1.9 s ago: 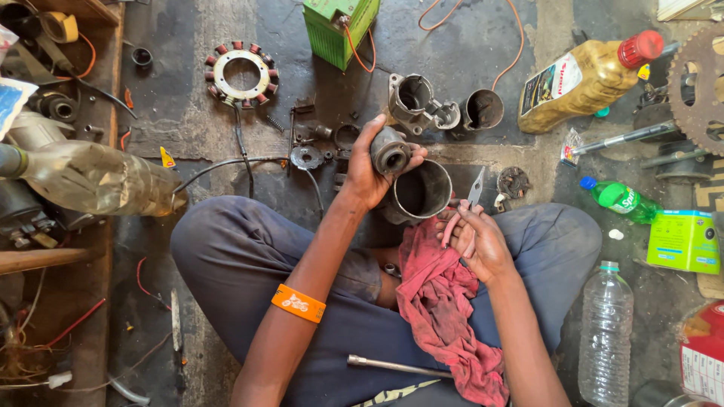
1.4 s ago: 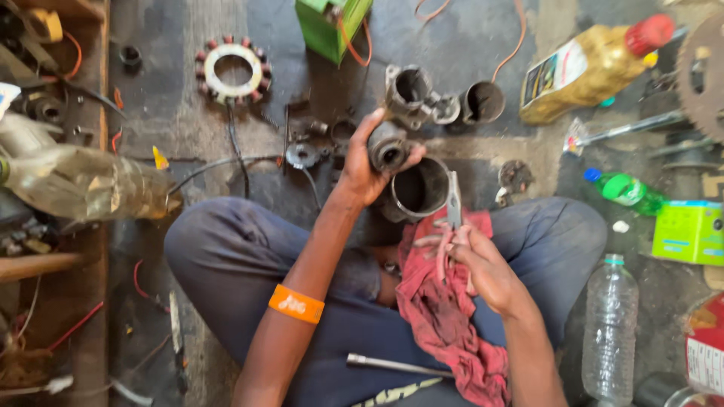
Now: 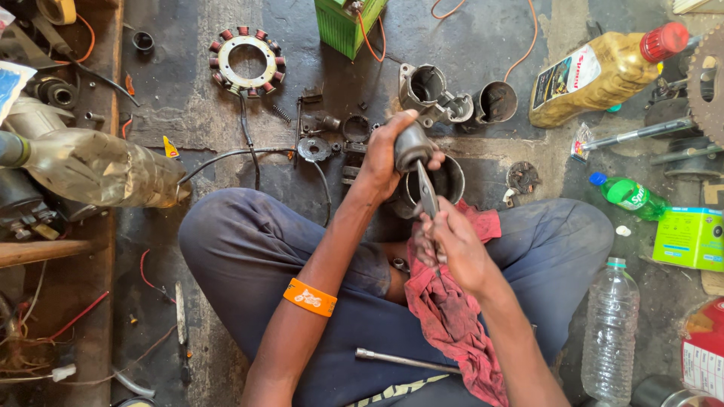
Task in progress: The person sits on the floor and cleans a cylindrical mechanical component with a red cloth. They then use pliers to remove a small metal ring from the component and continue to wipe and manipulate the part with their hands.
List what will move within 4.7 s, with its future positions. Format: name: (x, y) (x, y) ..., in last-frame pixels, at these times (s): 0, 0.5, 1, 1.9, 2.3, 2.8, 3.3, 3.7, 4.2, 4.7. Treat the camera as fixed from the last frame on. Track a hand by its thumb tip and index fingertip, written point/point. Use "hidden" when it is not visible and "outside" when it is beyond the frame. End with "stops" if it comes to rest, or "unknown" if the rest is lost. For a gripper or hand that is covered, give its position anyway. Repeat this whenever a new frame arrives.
cylindrical metal solenoid body: (411, 147) (403, 146) (425, 150) (439, 145) (406, 144) (408, 140) (410, 143) (414, 142) (415, 145) (281, 102)
red-handled needle-nose pliers: (429, 201) (510, 165) (476, 166) (487, 162) (492, 162) (478, 165) (478, 168) (485, 169) (488, 169) (465, 177)
left hand: (406, 112)/(420, 126) (399, 112)/(416, 126) (440, 126)/(424, 126) (465, 151)/(441, 135) (399, 108)/(413, 123) (400, 107)/(416, 119) (406, 106)/(421, 120) (409, 106)/(421, 118) (415, 111)/(420, 122) (243, 64)/(269, 66)
right hand: (430, 211)/(413, 220) (492, 173)/(504, 168) (470, 181)/(495, 158) (473, 176)/(488, 162) (473, 175)/(489, 164) (474, 178)/(491, 163) (477, 175)/(494, 157) (471, 175)/(502, 165) (471, 175)/(486, 179) (490, 158)/(495, 154)

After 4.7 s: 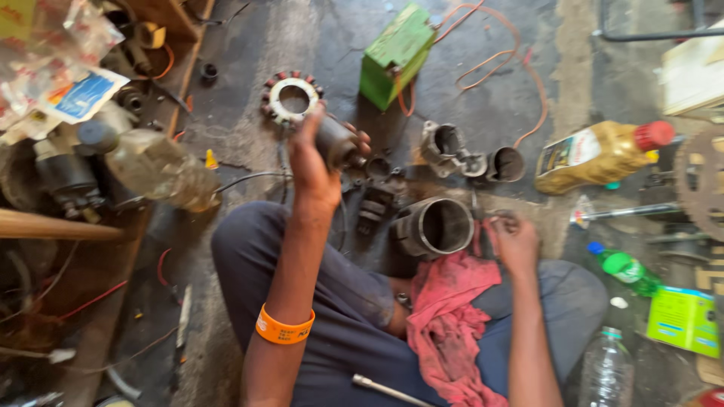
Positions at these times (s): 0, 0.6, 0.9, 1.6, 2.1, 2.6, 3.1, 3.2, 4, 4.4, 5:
cylindrical metal solenoid body: (335, 141) (283, 134) (262, 132) (265, 129) (277, 125) (315, 129) (332, 132) (325, 131) (305, 125) (360, 150) (379, 169)
small metal coil spring: hidden hidden hidden hidden (339, 105) (310, 136) (322, 139) (342, 134) (322, 127) (376, 158) (394, 179)
small steel solenoid plunger: (356, 162) (356, 162) (356, 162) (356, 162) (356, 162) hidden hidden hidden hidden (415, 201) (415, 209)
left hand: (313, 108)/(331, 113) (249, 100)/(279, 93) (223, 104)/(255, 85) (224, 107)/(259, 87) (239, 104)/(272, 94) (280, 102)/(300, 96) (302, 108)/(326, 107) (292, 109)/(319, 106) (272, 107)/(289, 98) (336, 120)/(365, 131) (361, 138)/(387, 151)
right hand: (494, 219)/(498, 217) (385, 175)/(387, 165) (355, 164)/(359, 155) (318, 135)/(329, 138) (341, 117)/(350, 96) (307, 144)/(311, 119) (315, 134)/(319, 124) (337, 132)/(342, 115) (353, 135)/(360, 115) (420, 202)/(422, 182) (432, 210)/(427, 192)

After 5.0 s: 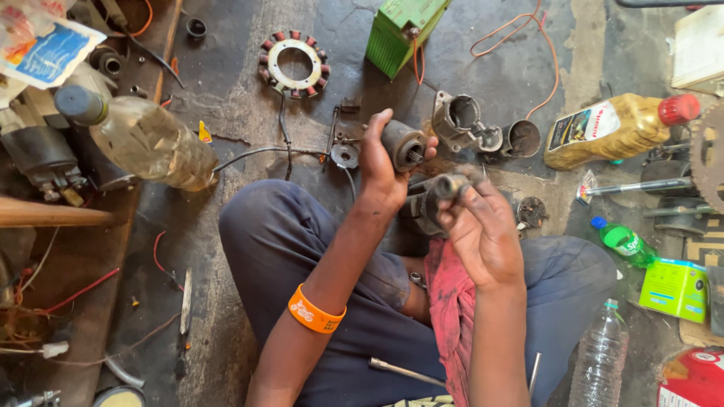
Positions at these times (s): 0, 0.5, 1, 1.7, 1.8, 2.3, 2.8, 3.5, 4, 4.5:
cylindrical metal solenoid body: (403, 145) (416, 147) (424, 147) (455, 193) (459, 191) (462, 190) (465, 190) (462, 190) (464, 190) (498, 183)
small metal coil spring: (416, 155) (431, 163) hidden hidden hidden hidden hidden hidden hidden hidden
small steel solenoid plunger: (448, 188) (447, 175) (440, 169) hidden hidden hidden hidden hidden hidden (523, 202)
left hand: (384, 110)/(411, 124) (405, 114)/(420, 131) (420, 120)/(418, 126) (476, 159)/(459, 150) (480, 165)/(471, 157) (476, 172)/(475, 172) (469, 178)/(477, 170) (469, 176)/(477, 171) (475, 168)/(479, 170) (454, 145)/(471, 147)
right hand: (470, 190)/(462, 170) (442, 190)/(462, 174) (446, 187)/(455, 167) (415, 237)/(466, 155) (419, 231)/(468, 155) (430, 220)/(478, 161) (434, 209)/(475, 159) (431, 204)/(472, 163) (428, 208)/(472, 161) (539, 213)/(501, 163)

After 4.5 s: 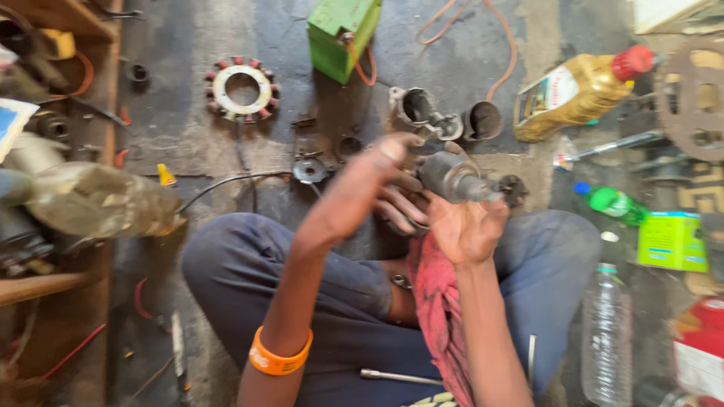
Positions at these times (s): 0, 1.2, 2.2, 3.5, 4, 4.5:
cylindrical metal solenoid body: (447, 176) (428, 192) (424, 196) (464, 257) (457, 253) (439, 225)
small steel solenoid plunger: (477, 190) (452, 194) (445, 194) hidden hidden (465, 229)
left hand: (388, 149)/(412, 145) (436, 217)/(441, 163) (432, 221)/(437, 170) (464, 281)/(487, 227) (458, 273)/(476, 228) (439, 246)/(460, 202)
right hand: (487, 203)/(450, 153) (481, 193)/(426, 170) (479, 185)/(415, 185) (511, 214)/(457, 169) (504, 200)/(463, 162) (520, 183)/(456, 165)

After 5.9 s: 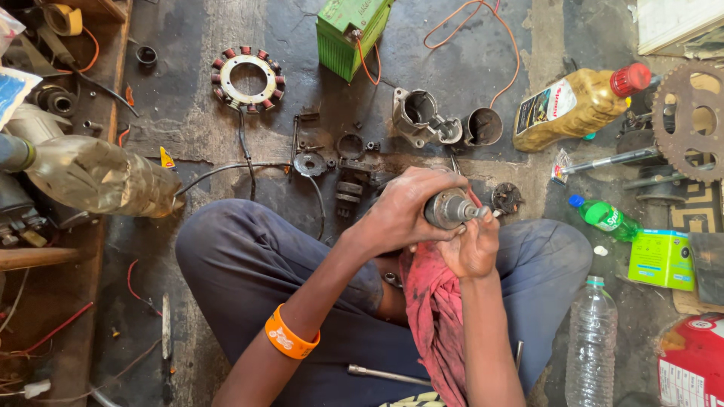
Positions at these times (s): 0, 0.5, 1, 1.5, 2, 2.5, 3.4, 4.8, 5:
cylindrical metal solenoid body: (445, 209) (443, 205) (442, 205) (442, 214) (440, 213) (437, 211) (437, 208) (427, 207) (428, 206)
small steel solenoid plunger: (464, 210) (459, 207) (452, 205) (452, 216) (456, 211) (446, 206) (446, 202) (435, 199) (436, 200)
left hand: (455, 236)/(465, 182) (449, 234)/(459, 179) (449, 234)/(461, 183) (448, 240)/(464, 189) (449, 240)/(465, 200) (449, 230)/(464, 194) (453, 221)/(461, 190) stops
right hand: (495, 210)/(449, 176) (483, 204)/(441, 184) (473, 201)/(438, 184) (460, 209)/(438, 182) (477, 206)/(434, 189) (461, 198)/(434, 184) (458, 197)/(440, 182) (444, 192)/(421, 184) (446, 192)/(424, 183)

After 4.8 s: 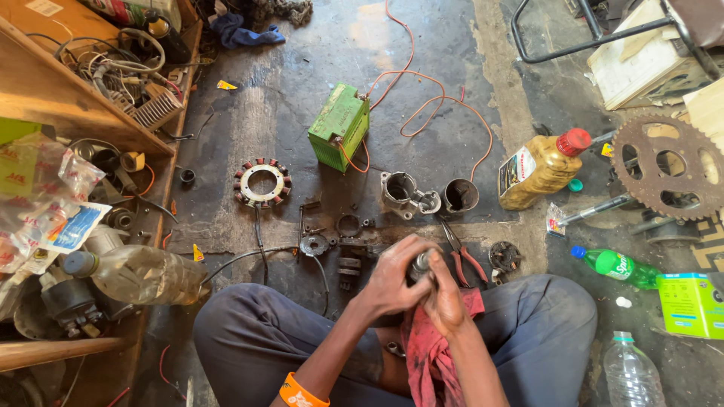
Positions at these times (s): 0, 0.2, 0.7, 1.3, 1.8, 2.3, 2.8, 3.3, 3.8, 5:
cylindrical metal solenoid body: (419, 269) (420, 269) (421, 270) (420, 266) (420, 270) (418, 273) (416, 275) (415, 275) (417, 272) (385, 256)
small steel solenoid plunger: (424, 261) (425, 262) (425, 264) (427, 260) (426, 264) (422, 268) (422, 268) (422, 267) (422, 267) (372, 228)
left hand: (432, 275)/(435, 249) (433, 276)/(437, 249) (434, 277)/(437, 250) (431, 275)/(435, 246) (433, 279)/(436, 252) (432, 278)/(436, 253) (428, 280)/(436, 255) (429, 280)/(438, 254) (430, 281)/(435, 254) (377, 232)/(370, 208)
right hand: (437, 255)/(418, 250) (439, 254)/(420, 249) (436, 255)/(420, 248) (441, 254)/(421, 249) (436, 257)/(416, 252) (431, 258)/(418, 249) (427, 261)/(414, 249) (426, 261)/(414, 248) (434, 257)/(414, 252) (398, 275)/(395, 245)

